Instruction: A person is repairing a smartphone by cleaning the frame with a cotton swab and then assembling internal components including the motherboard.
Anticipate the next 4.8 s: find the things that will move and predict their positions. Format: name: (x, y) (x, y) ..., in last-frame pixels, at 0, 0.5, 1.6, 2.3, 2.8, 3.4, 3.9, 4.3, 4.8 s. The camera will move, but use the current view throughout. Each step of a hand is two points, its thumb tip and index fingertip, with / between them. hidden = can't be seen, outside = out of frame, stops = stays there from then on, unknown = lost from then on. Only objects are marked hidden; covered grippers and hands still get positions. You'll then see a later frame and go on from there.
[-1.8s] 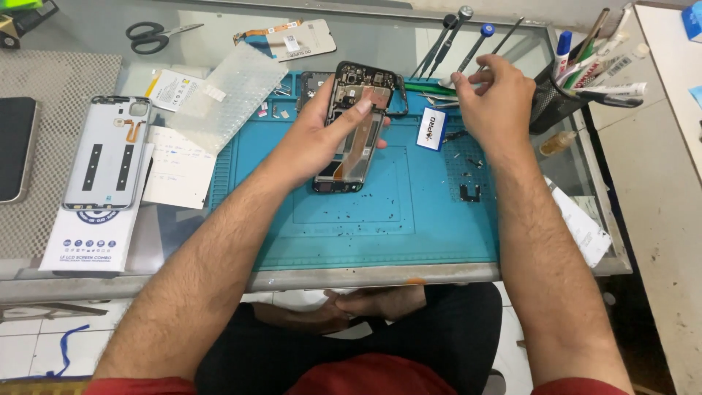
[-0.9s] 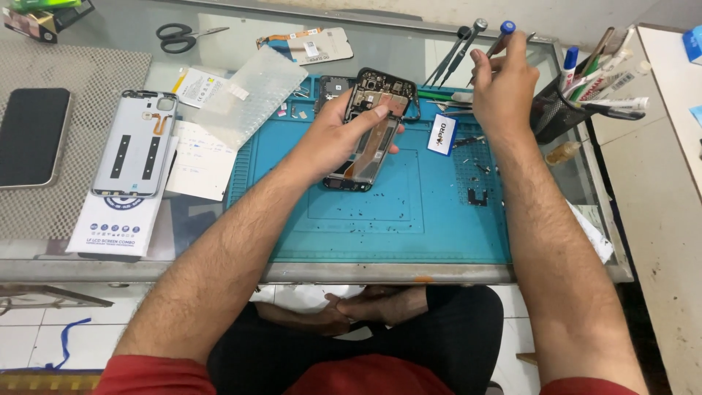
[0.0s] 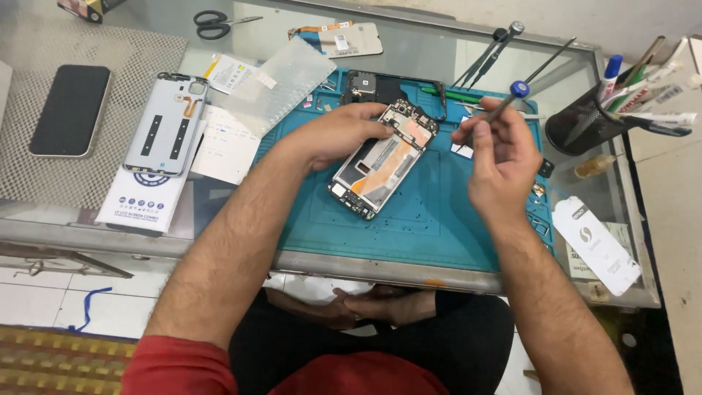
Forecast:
phone chassis with exposed motherboard: (384, 159) (372, 143) (290, 80) (387, 186) stops
blue-capped precision screwdriver: (494, 113) (504, 112) (482, 119) (487, 121) (477, 156) (465, 179) (455, 187) (453, 187) (457, 183)
clear bubble wrap sleeve: (280, 86) (280, 86) hidden (393, 185) (389, 182) stops
left hand: (393, 133)/(402, 119) (386, 136)/(373, 96) (316, 107)/(287, 55) (391, 216)/(408, 158) (405, 214)/(413, 158) (403, 215)/(408, 156) stops
right hand: (483, 124)/(483, 103) (495, 122)/(487, 106) (476, 133)/(469, 117) (472, 129)/(483, 105) (463, 170)/(520, 117) (448, 194)/(484, 148) (445, 198)/(466, 159) (444, 199)/(468, 162) (454, 196)/(472, 156)

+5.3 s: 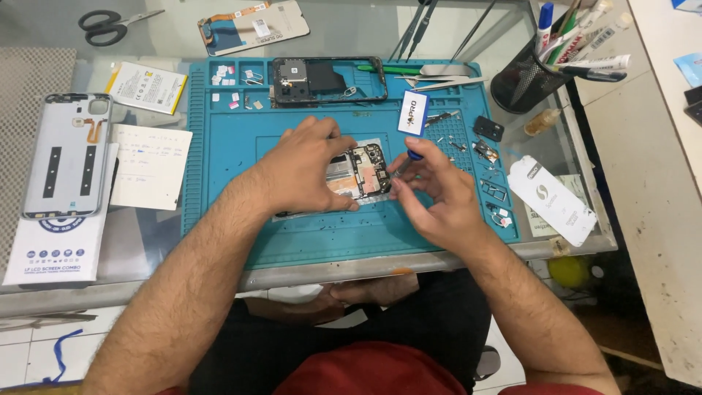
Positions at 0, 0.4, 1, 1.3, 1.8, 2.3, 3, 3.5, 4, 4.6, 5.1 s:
right hand: (399, 181)/(410, 137) (396, 183)/(408, 139) (400, 184)/(413, 132) (402, 179)/(427, 123) (399, 181)/(420, 128) (398, 185)/(414, 131) (396, 190)/(405, 138) (400, 185)/(420, 130) (399, 188)/(416, 132) (398, 191)/(407, 142) (398, 190)/(411, 139)

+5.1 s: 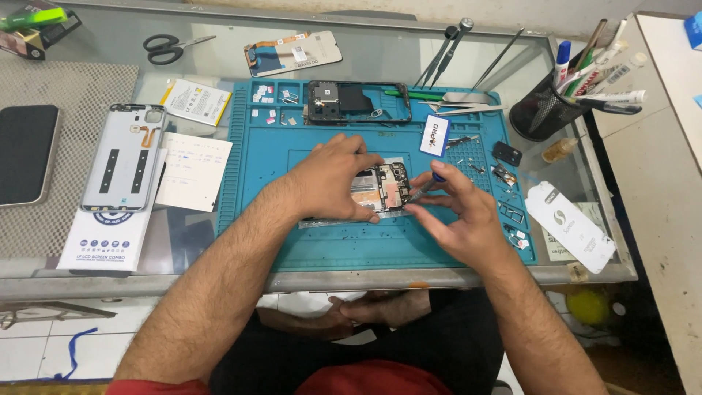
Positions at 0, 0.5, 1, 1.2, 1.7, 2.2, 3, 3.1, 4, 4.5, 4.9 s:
blue-capped precision screwdriver: (423, 189) (427, 187) (426, 189) (426, 189) (429, 186) (424, 189) (432, 186) (453, 175) (337, 106) (343, 111) (344, 112)
left hand: (378, 222)/(375, 161) (377, 222)/(374, 162) (377, 222)/(374, 162) (376, 221)/(374, 161) (376, 222)/(374, 161) (376, 222)/(375, 162) (377, 223)/(376, 162) (378, 224)/(376, 161) (340, 98)/(352, 133) (350, 107)/(353, 140) (352, 108)/(353, 141)
right hand: (418, 206)/(433, 159) (420, 202)/(439, 156) (422, 202)/(438, 158) (421, 203)/(438, 160) (422, 201)/(444, 157) (419, 204)/(435, 160) (423, 201)/(451, 153) (435, 191)/(481, 140) (470, 123)/(459, 106) (469, 108)/(468, 102) (474, 108)/(474, 103)

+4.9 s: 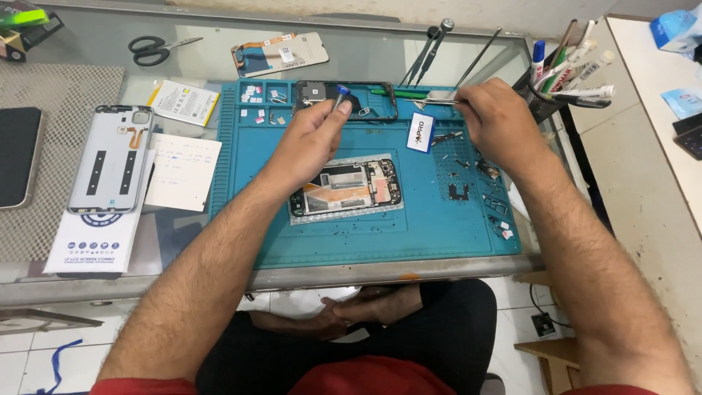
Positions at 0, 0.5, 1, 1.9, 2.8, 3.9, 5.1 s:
blue-capped precision screwdriver: (335, 109) (346, 142) (356, 155) (358, 157) (358, 159) (356, 156) (346, 137)
silver metal tweezers: (446, 102) (416, 189) (425, 199) (421, 199) (506, 187) (480, 120) (443, 91)
left hand: (342, 105)/(344, 137) (374, 172)/(344, 159) (370, 211)/(349, 173) (368, 208)/(352, 175) (371, 215)/(350, 175) (378, 208)/(349, 174) (343, 144)/(337, 149)
right hand: (459, 104)/(458, 99) (424, 191)/(415, 183) (429, 204)/(418, 201) (431, 205)/(417, 200) (511, 198)/(504, 185) (486, 131)/(482, 120) (461, 98)/(442, 85)

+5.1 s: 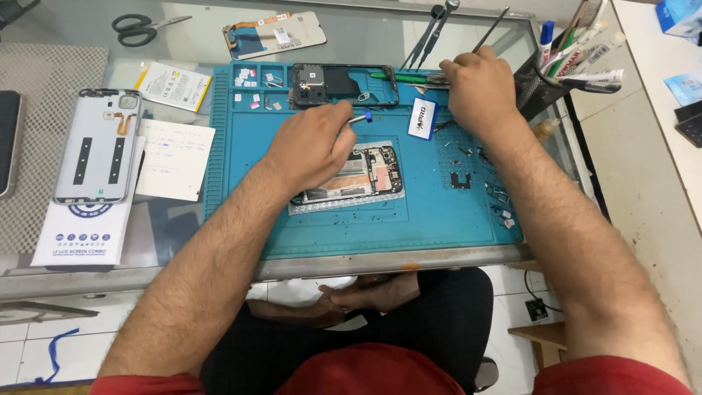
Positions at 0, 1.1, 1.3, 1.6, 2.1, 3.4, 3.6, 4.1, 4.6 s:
blue-capped precision screwdriver: (347, 123) (319, 129) (319, 129) (318, 130) (298, 131) stops
left hand: (344, 130)/(337, 135) (312, 129)/(316, 126) (313, 130)/(316, 126) (316, 134)/(316, 125) (371, 208)/(368, 146) (366, 205)/(363, 150) stops
right hand: (465, 82)/(445, 68) (397, 197)/(393, 182) (397, 196)/(392, 182) (397, 194)/(391, 182) (402, 195)/(395, 186) (383, 197)/(373, 187) (383, 193)/(376, 189) stops

